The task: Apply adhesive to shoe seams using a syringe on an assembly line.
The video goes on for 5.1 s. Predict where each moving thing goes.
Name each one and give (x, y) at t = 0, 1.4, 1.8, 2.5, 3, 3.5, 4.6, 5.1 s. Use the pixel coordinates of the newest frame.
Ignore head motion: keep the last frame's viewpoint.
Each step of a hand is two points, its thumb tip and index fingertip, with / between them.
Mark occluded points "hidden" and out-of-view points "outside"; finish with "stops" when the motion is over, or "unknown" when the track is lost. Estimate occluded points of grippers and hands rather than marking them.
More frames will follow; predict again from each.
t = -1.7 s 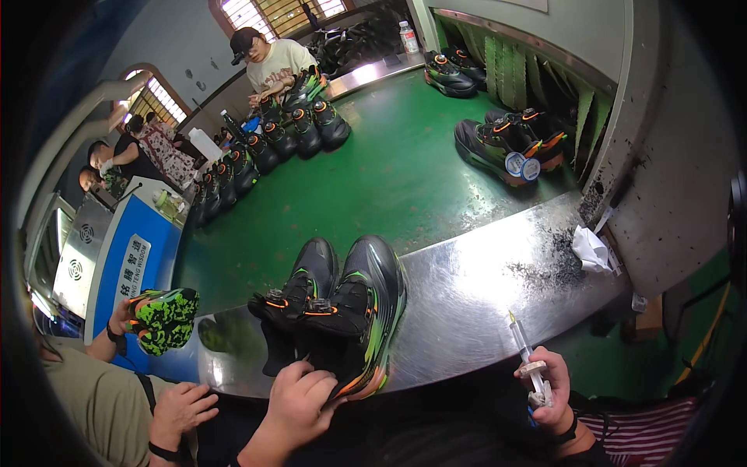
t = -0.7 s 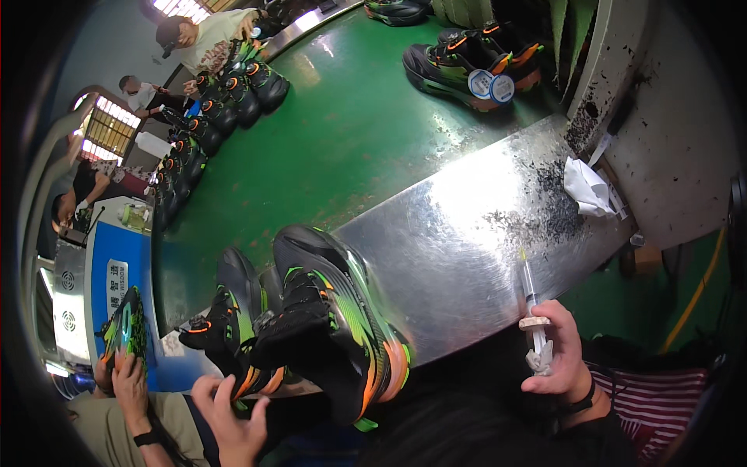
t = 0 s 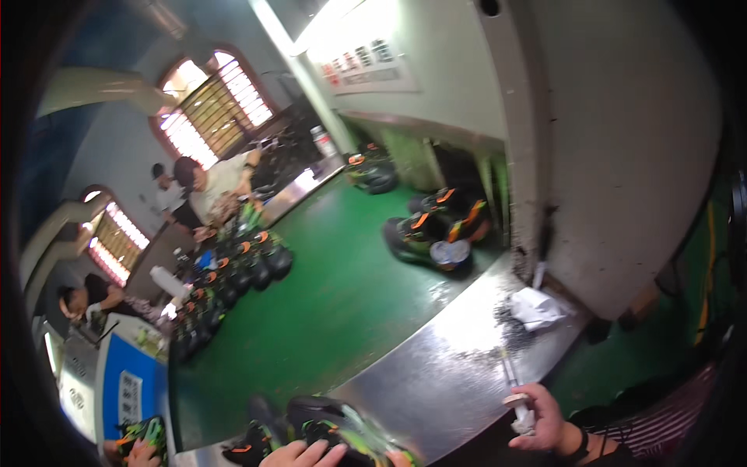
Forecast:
clear glue syringe with wrapped plunger: (516, 392) (525, 398) (514, 419) outside outside outside outside outside
black, green and orange sneaker: (341, 434) (356, 460) (356, 458) (359, 466) outside (358, 466) (368, 447) (373, 440)
left hand: outside/(343, 448) outside/(347, 465) outside/(350, 466) outside outside outside (348, 460)/(368, 428) (351, 465)/(368, 425)
right hand: (507, 450)/(517, 391) (527, 453)/(534, 388) outside/(521, 413) outside outside outside outside outside

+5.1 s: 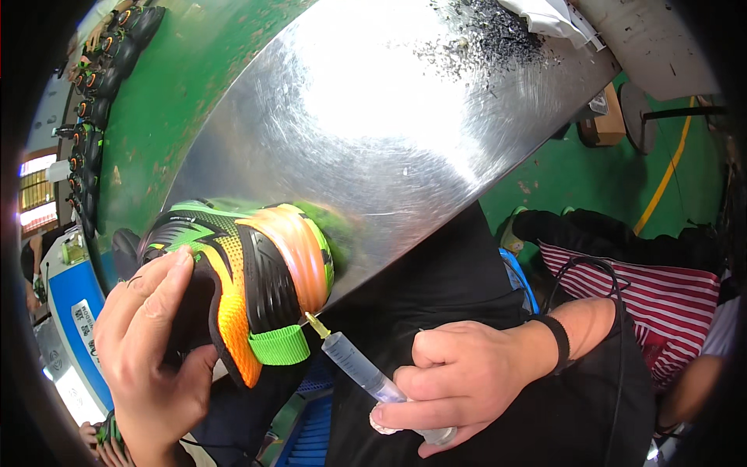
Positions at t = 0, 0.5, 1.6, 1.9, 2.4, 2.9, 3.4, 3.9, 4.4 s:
clear glue syringe with wrapped plunger: (378, 385) (380, 411) (282, 366) (314, 256) (524, 195) (502, 193) (489, 211) (428, 301) (416, 311)
black, green and orange sneaker: (236, 278) (202, 308) (199, 329) (174, 324) (191, 290) (233, 266) (225, 304) (211, 299) (211, 303)
left hand: (203, 362)/(176, 272) (205, 372)/(161, 297) (255, 411)/(221, 393) (242, 414)/(200, 385) (195, 362)/(114, 283) (248, 365)/(157, 265) (232, 388)/(146, 290) (206, 377)/(177, 320) (215, 379)/(208, 353)
right hand: (426, 444)/(377, 423) (434, 450)/(398, 442) outside/(247, 442) (390, 414)/(347, 214) (524, 374)/(534, 189) (514, 354)/(507, 190) (531, 379)/(501, 211) (599, 400)/(460, 302) (606, 419)/(461, 319)

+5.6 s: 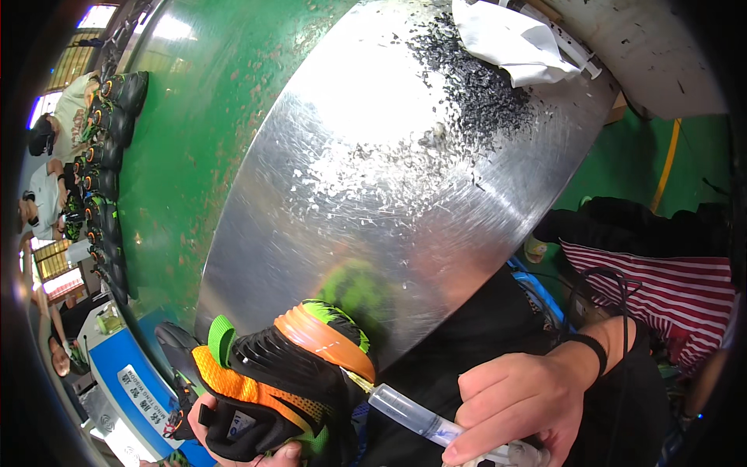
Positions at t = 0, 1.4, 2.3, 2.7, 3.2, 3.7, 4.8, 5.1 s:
clear glue syringe with wrapped plunger: (439, 430) (518, 297) (499, 322) (503, 326) (506, 304) (504, 299) (489, 340) (452, 437)
black, green and orange sneaker: (285, 385) (128, 169) (182, 98) stops
black, green and orange sneaker: (181, 362) (181, 362) (204, 396) (210, 399) (213, 307) (243, 337) (289, 403) (293, 405)
left hand: (301, 443)/(212, 389) (108, 229)/(76, 160) (217, 417)/(176, 387) (190, 408)/(175, 388) (184, 408)/(132, 347) (246, 378)/(203, 341) (296, 432)/(266, 427) (302, 434)/(270, 433)
right hand: (519, 460)/(451, 446) (547, 403)/(519, 297) (561, 419)/(513, 318) (555, 420)/(516, 317) (552, 413)/(514, 306) (529, 407)/(506, 310) (544, 438)/(494, 349) outside/(450, 457)

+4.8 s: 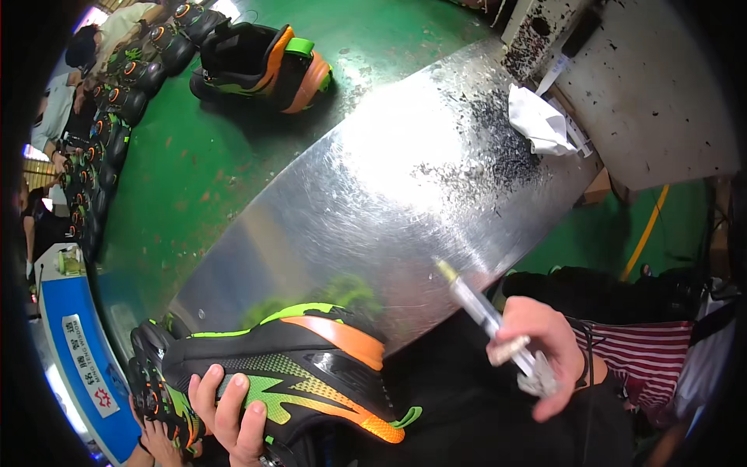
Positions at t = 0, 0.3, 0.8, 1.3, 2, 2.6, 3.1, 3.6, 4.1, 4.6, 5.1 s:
clear glue syringe with wrapped plunger: (496, 329) (471, 403) (461, 409) (425, 379) (396, 402) (411, 409) (411, 453) (445, 439) (453, 411) (442, 411) (429, 412)
black, green and orange sneaker: (286, 379) (287, 383) (287, 383) (261, 340) (252, 342) (258, 353) (208, 370) (211, 399) (215, 377) (214, 382) (221, 392)
left hand: (281, 414)/(255, 401) (284, 418)/(255, 410) (282, 420)/(251, 408) (245, 388)/(231, 333) (257, 400)/(238, 367) (214, 359)/(190, 327) (240, 433)/(149, 343) (189, 399)/(159, 351) (251, 408)/(199, 385) (264, 461)/(244, 457) (266, 462)/(245, 463)
right hand: (535, 420)/(502, 334) (579, 445)/(476, 415) (555, 464)/(468, 423) (487, 459)/(441, 403) outside/(415, 436) (450, 451)/(428, 438) outside outside outside/(464, 441) outside/(450, 434) outside/(435, 432)

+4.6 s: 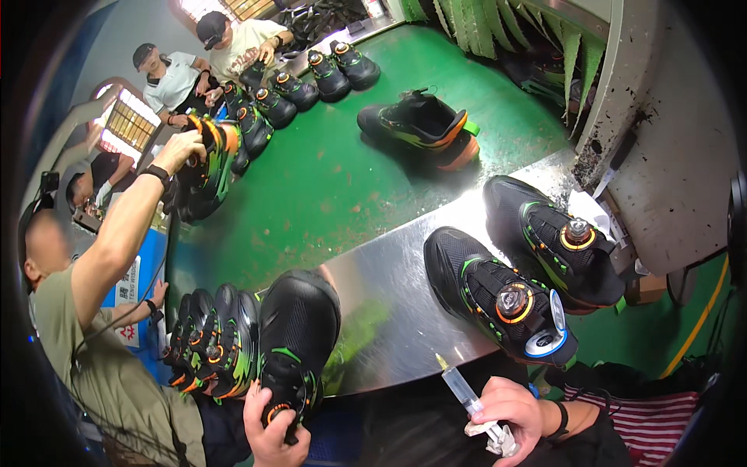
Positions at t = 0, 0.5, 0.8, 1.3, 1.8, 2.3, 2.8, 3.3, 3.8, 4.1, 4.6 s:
clear glue syringe with wrapped plunger: (473, 405) (464, 404) (471, 400) (476, 383) (451, 376) (436, 359) (435, 372) (433, 385) (432, 387) (454, 390) (454, 369)
black, green and orange sneaker: (419, 130) (419, 130) (419, 130) (419, 130) (439, 123) (390, 119) (318, 239) (328, 266) (339, 237) (312, 275) (340, 397)
black, green and orange sneaker: (294, 350) (300, 357) (310, 353) (334, 174) (364, 135) stops
left hand: (296, 428)/(286, 414) (301, 427)/(288, 416) (315, 429)/(285, 411) (317, 191)/(301, 171) (446, 123)/(421, 95) (382, 182)/(381, 148) (322, 367)/(285, 344) (303, 376)/(269, 360) (295, 325)/(262, 289) (273, 332)/(248, 299) (320, 436)/(309, 430)
right hand: outside/(474, 420) outside/(464, 416) outside/(472, 413) (499, 454)/(476, 401) (489, 452)/(466, 400) (478, 454)/(461, 408) (461, 460)/(446, 415) (464, 465)/(449, 421) (462, 462)/(446, 418) (473, 454)/(455, 410) (463, 434)/(452, 371)

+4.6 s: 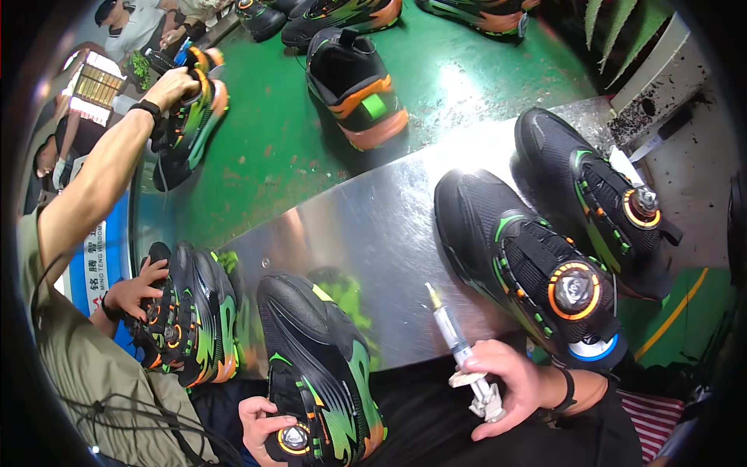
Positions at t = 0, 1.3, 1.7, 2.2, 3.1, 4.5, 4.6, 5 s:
clear glue syringe with wrapped plunger: (462, 356) (395, 360) (393, 360) (393, 363) (405, 385) (460, 351) (455, 353) (441, 355)
black, green and orange sneaker: (320, 374) (337, 369) (335, 362) (329, 355) (326, 368) (280, 351) (279, 348) (204, 235)
left hand: (301, 427)/(288, 422) (218, 125)/(220, 134) (234, 127)/(244, 119) (227, 188)/(247, 160) (285, 441)/(281, 418) (296, 437)/(294, 421) (295, 436)/(294, 419) (92, 259)/(111, 257)
right hand: (469, 433)/(463, 363) (471, 451)/(400, 381) (473, 453)/(399, 377) (476, 455)/(397, 379) outside/(413, 402) (461, 433)/(465, 351) (457, 430)/(459, 353) (442, 431)/(437, 376)

